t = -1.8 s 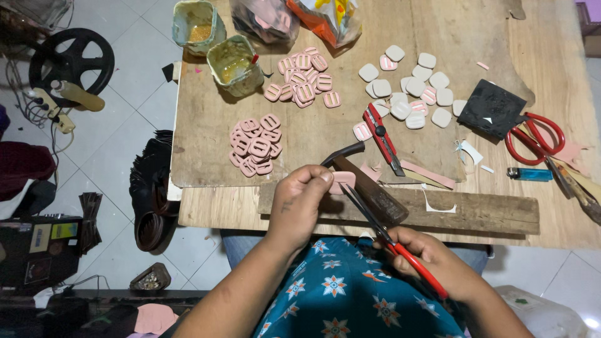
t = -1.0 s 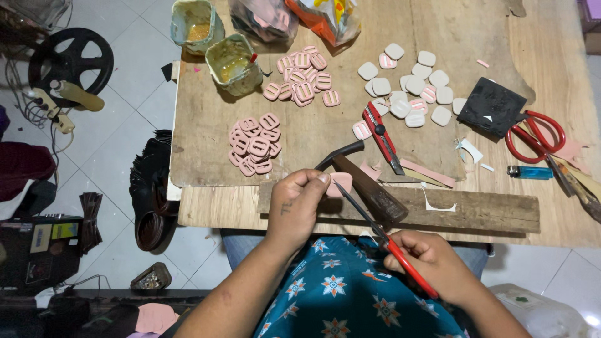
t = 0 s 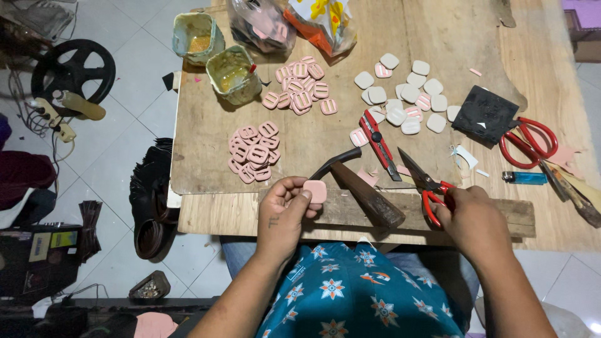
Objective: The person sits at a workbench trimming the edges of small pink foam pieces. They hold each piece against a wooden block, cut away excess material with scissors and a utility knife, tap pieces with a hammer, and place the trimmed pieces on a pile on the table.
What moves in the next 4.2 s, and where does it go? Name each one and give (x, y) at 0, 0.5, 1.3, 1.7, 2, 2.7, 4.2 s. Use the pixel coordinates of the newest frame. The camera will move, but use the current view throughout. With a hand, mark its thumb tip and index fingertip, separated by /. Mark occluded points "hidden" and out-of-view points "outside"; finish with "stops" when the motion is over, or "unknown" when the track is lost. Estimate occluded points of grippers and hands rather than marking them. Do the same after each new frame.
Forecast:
hammer with wooden handle: (362, 191) (360, 190) (425, 212) (381, 245) (381, 249) (407, 233) (377, 254)
pink foam buckle piece: (315, 192) (320, 192) (336, 193) (345, 199) (352, 211) (346, 200) (350, 216)
left hand: (307, 192)/(308, 182) (311, 195)/(312, 184) (324, 195)/(325, 186) (340, 205)/(341, 201) (342, 212)/(349, 208) (338, 210)/(334, 204) (341, 216)/(342, 216)
right hand: (437, 205)/(450, 200) (377, 212)/(394, 195) (407, 231)/(408, 214) (374, 248)/(371, 228) (371, 254)/(371, 231) (376, 228)/(390, 217) (355, 259)/(358, 245)

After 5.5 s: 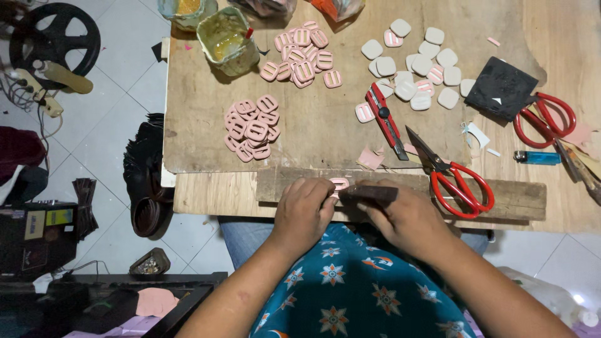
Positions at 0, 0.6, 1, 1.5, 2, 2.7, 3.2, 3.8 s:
hammer with wooden handle: (370, 196) (384, 199) (385, 198) (388, 198) (389, 198) (386, 198) (376, 195) (358, 182)
pink foam buckle piece: (338, 186) (337, 185) (339, 172) (346, 172) (344, 186) (337, 181) (333, 180) (328, 177)
left hand: (334, 202)/(331, 189) (346, 198)/(334, 170) (333, 192)/(335, 183) (345, 183)/(344, 166) (342, 184)/(351, 173) (333, 193)/(338, 180) (327, 195)/(334, 177) (333, 197)/(332, 189)
right hand: (363, 211)/(357, 190) (378, 207)/(377, 188) (379, 206)/(378, 189) (382, 208)/(380, 192) (382, 207)/(380, 193) (380, 205)/(377, 193) (368, 205)/(366, 186) (352, 195)/(344, 176)

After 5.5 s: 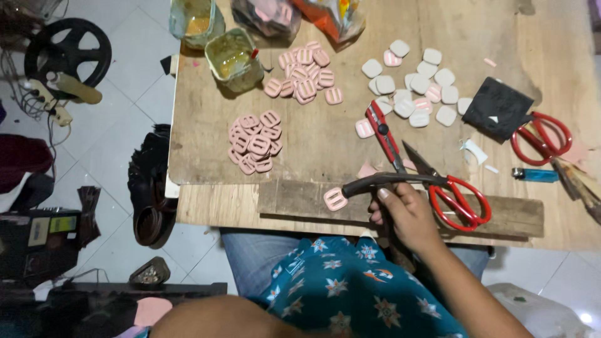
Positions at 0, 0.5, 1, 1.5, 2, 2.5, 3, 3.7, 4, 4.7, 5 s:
hammer with wooden handle: (387, 192) (388, 193) (389, 192) (385, 190) (384, 189) (383, 189) (388, 196) (406, 226) (399, 228) (391, 234) (384, 238)
pink foam buckle piece: (335, 198) (335, 198) (335, 198) (335, 197) (334, 194) (325, 188) (320, 173) (339, 200) (342, 204) (345, 202) (350, 201)
right hand: (383, 194)/(376, 195) (384, 195)/(377, 195) (384, 194)/(378, 194) (381, 193)/(375, 193) (381, 191)/(374, 192) (380, 193)/(374, 193) (388, 204)/(379, 195) (385, 233)/(385, 209) (375, 234)/(377, 204) (368, 235)/(371, 211) (368, 234)/(363, 211)

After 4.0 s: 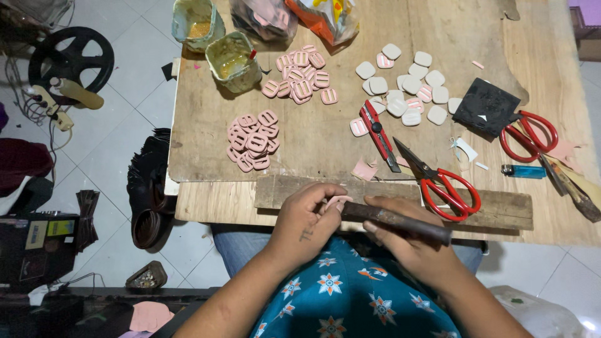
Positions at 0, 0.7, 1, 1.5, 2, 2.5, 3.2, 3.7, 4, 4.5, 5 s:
hammer with wooden handle: (393, 222) (385, 228) (378, 232) (383, 226) (378, 201) (367, 212) (366, 217) (384, 211) (396, 234) (383, 246) (383, 246)
pink foam buckle piece: (338, 202) (341, 200) (346, 199) (334, 194) (335, 198) (336, 200) (338, 199) (331, 191) (339, 192) (348, 202) (346, 198)
left hand: (336, 209)/(342, 195) (336, 200)/(345, 195) (336, 203)/(347, 193) (326, 197)/(328, 189) (329, 214)/(328, 203) (330, 213)/(328, 208) (332, 214)/(328, 208) (323, 189)/(327, 178) (335, 196)/(337, 179) (343, 201)/(350, 190) (338, 196)/(345, 185)
right hand: (370, 228)/(371, 198) (363, 229)/(365, 205) (363, 229)/(357, 205) (361, 226)/(370, 215) (372, 213)/(373, 198) (370, 231)/(359, 200) (370, 232)/(358, 204) (390, 230)/(395, 203) (383, 239)/(378, 205) (373, 244)/(359, 213) (370, 254)/(366, 208)

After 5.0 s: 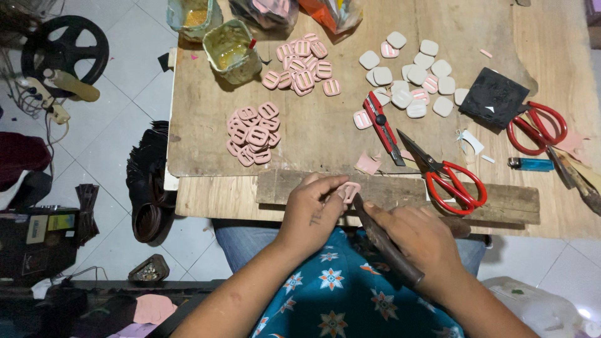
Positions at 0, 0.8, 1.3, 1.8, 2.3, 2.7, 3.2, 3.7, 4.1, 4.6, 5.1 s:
hammer with wooden handle: (387, 241) (387, 236) (387, 209) (371, 200) (369, 202) (365, 191) (376, 205) stops
pink foam buckle piece: (348, 192) (352, 203) (345, 191) (342, 195) (341, 193) (335, 194) (339, 184) (326, 171) (261, 128) hidden hidden
pink foam buckle piece: (270, 80) (270, 80) (270, 80) (270, 80) (270, 80) (270, 80) (270, 80) (270, 80) (270, 80) (272, 77) (274, 67)
left hand: (341, 191)/(348, 179) (345, 205)/(359, 199) (328, 200)/(334, 192) (339, 211)/(339, 201) (339, 212)/(337, 202) (342, 211)/(338, 203) (332, 190)/(332, 183) (318, 174)/(323, 168) (255, 129)/(254, 121) (280, 94)/(279, 74) (280, 88)/(279, 58)
right hand: (373, 249)/(369, 203) (372, 239)/(364, 209) (394, 222)/(399, 199) (369, 218)/(364, 192) (366, 218)/(358, 190) (360, 206)/(355, 183) (373, 206)/(373, 174) (373, 206)/(374, 173) (373, 205)/(376, 172) (371, 205)/(374, 172) (366, 205)/(368, 174)

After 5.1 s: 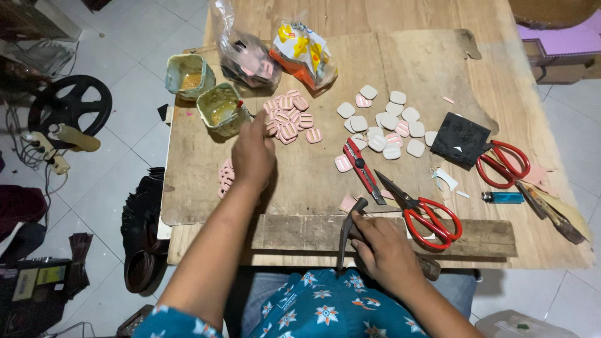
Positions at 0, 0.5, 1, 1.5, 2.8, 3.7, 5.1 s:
red-handled scissors with black blades: (412, 205) (412, 205) (412, 203) (430, 195) (371, 263) (368, 263) (373, 265)
hammer with wooden handle: (362, 241) (364, 238) (375, 240) stops
pink foam buckle piece: (260, 121) (311, 207) (314, 219) (320, 213) (322, 203) (321, 205) (319, 213)
left hand: (268, 136)/(266, 111) (307, 212)/(307, 193) (309, 220)/(310, 207) (313, 212)/(313, 202) (314, 206)/(314, 197) stops
right hand: (355, 244)/(354, 213) (352, 249)/(345, 221) (419, 217)/(427, 204) (440, 227)/(459, 199) (375, 283)/(371, 276) (370, 280)/(368, 274) (382, 277)/(371, 276)

